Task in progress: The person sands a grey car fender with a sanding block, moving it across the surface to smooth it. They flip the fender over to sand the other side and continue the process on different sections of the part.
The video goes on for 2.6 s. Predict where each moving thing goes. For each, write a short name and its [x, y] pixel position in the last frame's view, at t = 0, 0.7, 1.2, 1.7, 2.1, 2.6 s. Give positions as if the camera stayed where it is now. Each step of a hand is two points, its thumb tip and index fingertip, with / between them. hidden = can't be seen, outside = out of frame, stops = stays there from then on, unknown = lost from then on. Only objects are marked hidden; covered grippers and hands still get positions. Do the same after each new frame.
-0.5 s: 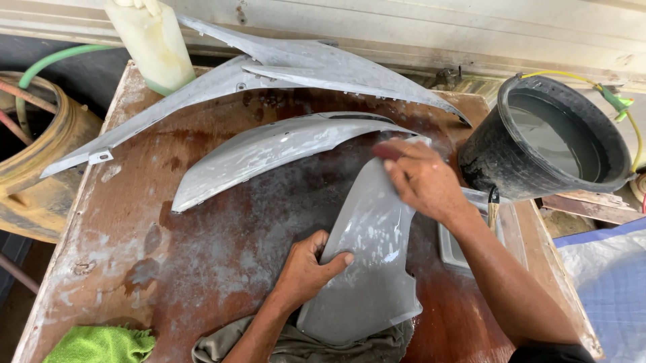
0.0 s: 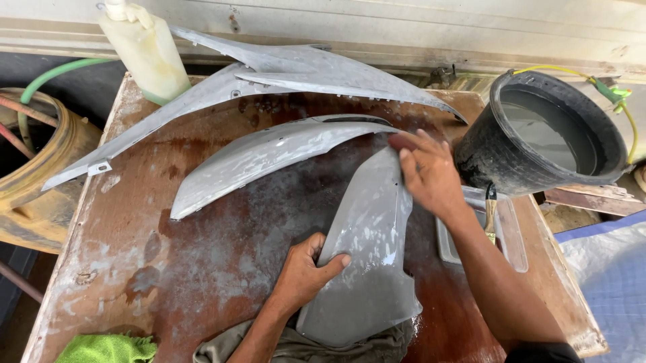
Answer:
wide grey fender panel: [366, 252] [368, 250] [378, 244] [379, 240] stops
dark red sanding block: [402, 142] [408, 139] [411, 135] [426, 129] [413, 137] [425, 133]
left hand: [347, 259]/[333, 263] [345, 244]/[336, 229] [365, 188]/[354, 195] [366, 188]/[353, 195] [365, 188]/[352, 194] [363, 191]/[349, 200]
right hand: [401, 154]/[406, 182] [410, 154]/[416, 171] [409, 145]/[410, 163] [425, 135]/[421, 154] [415, 148]/[408, 160] [427, 144]/[416, 159]

